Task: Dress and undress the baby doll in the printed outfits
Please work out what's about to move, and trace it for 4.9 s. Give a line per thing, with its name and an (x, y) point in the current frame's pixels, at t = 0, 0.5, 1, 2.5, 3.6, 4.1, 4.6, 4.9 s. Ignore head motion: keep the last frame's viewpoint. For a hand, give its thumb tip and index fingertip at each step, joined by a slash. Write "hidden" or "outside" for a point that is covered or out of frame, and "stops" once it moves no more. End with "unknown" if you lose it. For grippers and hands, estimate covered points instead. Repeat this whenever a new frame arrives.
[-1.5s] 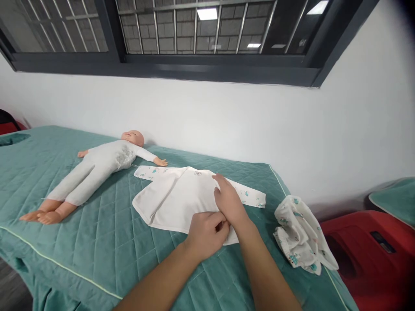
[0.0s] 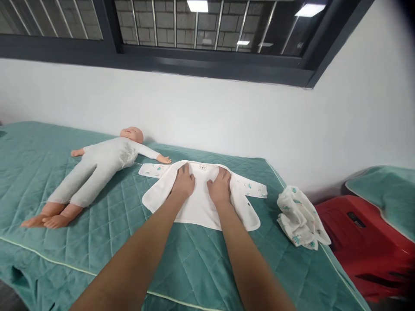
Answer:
baby doll: (104, 160) (104, 160) (104, 160) (104, 160) (104, 160) (113, 159) (122, 157) (145, 158)
left hand: (191, 174)/(187, 163) (189, 172)/(187, 162) (189, 172)/(188, 160) (199, 181)/(193, 172) (80, 220)/(86, 199) unknown
right hand: (211, 180)/(219, 167) (220, 176)/(223, 168) (218, 176)/(226, 167) (203, 181)/(211, 174) (138, 270)/(140, 234) (133, 138)/(150, 133) (124, 127)/(144, 130) (140, 119)/(160, 120)

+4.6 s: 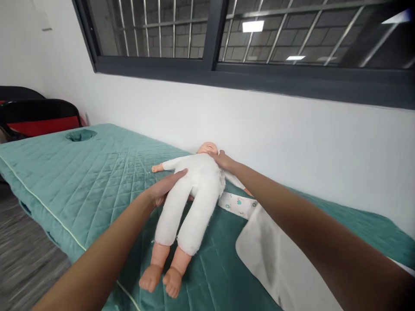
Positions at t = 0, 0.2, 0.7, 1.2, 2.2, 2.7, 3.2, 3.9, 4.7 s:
white printed baby shirt: (285, 255) (285, 255) (285, 255) (285, 255) (260, 260) (278, 258) (277, 263) (266, 254) (263, 262)
baby doll: (195, 181) (233, 194) (346, 269) (317, 251) (325, 272) (363, 291) (356, 296) (341, 274) (321, 259)
left hand: (189, 168)/(194, 180) (227, 184)/(223, 184) (372, 278)/(329, 240) unknown
right hand: (207, 151)/(220, 153) (246, 150)/(255, 150) (358, 209)/(353, 205) (327, 205)/(327, 201) (269, 209)/(264, 199) (295, 223)/(287, 212) (291, 228)/(285, 217) outside (406, 273)/(380, 245)

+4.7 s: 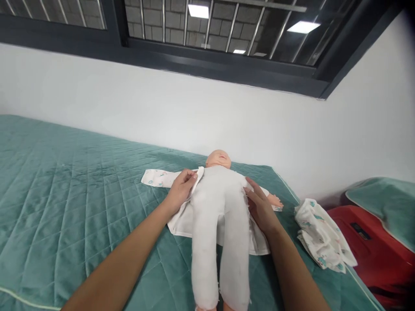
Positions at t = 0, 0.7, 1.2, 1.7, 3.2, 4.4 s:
white printed baby shirt: (185, 214) (185, 209) (200, 179) (201, 198) (198, 210) (236, 218)
baby doll: (220, 199) (216, 201) (226, 207) (218, 210) (225, 213) (220, 208)
left hand: (196, 174)/(195, 180) (203, 159)/(203, 166) (224, 191)/(222, 185) (197, 231)/(197, 214) (237, 182)/(235, 175) (247, 182)/(252, 179)
right hand: (246, 187)/(245, 177) (233, 187)/(234, 177) (237, 190)/(235, 176) (236, 189)/(234, 175) unknown

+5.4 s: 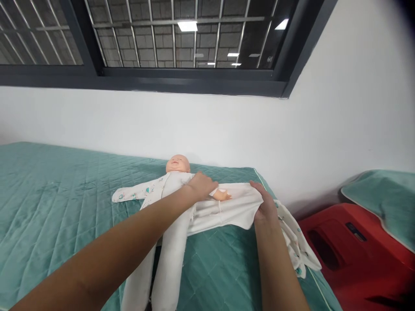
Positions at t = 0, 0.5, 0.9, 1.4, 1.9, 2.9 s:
white printed baby shirt: (214, 213) (208, 213) (190, 204) (169, 206) stops
right hand: (250, 181)/(258, 191) (222, 179)/(225, 184) (188, 204)/(188, 182) (174, 217)/(170, 198) (187, 197)/(181, 193) (188, 240)/(193, 231)

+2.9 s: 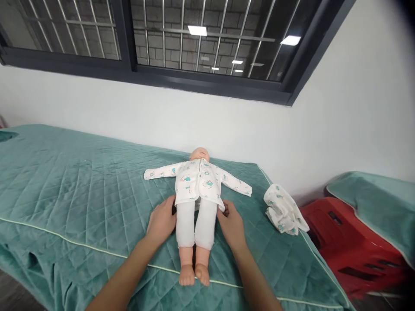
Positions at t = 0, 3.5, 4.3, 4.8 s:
white printed baby shirt: (198, 181) (203, 178) (203, 172) (203, 172)
baby doll: (198, 197) (201, 188) (203, 185) (203, 185)
left hand: (178, 207)/(179, 197) (187, 163)/(189, 157) (194, 185)/(196, 176) (193, 190)/(196, 183)

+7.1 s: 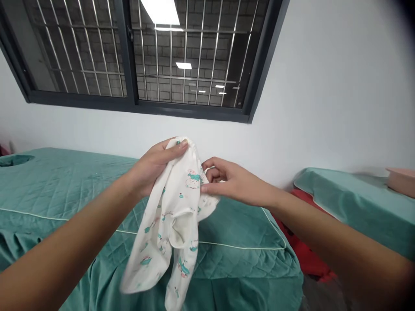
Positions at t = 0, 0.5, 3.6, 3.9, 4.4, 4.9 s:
baby doll: (191, 181) (191, 181) (191, 181) (191, 181) (192, 174) (188, 172)
white printed baby pants: (175, 212) (195, 203) (189, 216) (191, 207) (191, 201) (185, 197)
left hand: (192, 143)/(192, 152) (204, 172)/(204, 170) (196, 199)/(200, 196) (197, 188)/(198, 185) (195, 179)/(196, 178) (183, 180)/(182, 179)
right hand: (201, 188)/(198, 180) (205, 161)/(205, 161) (208, 201)/(207, 201) unknown

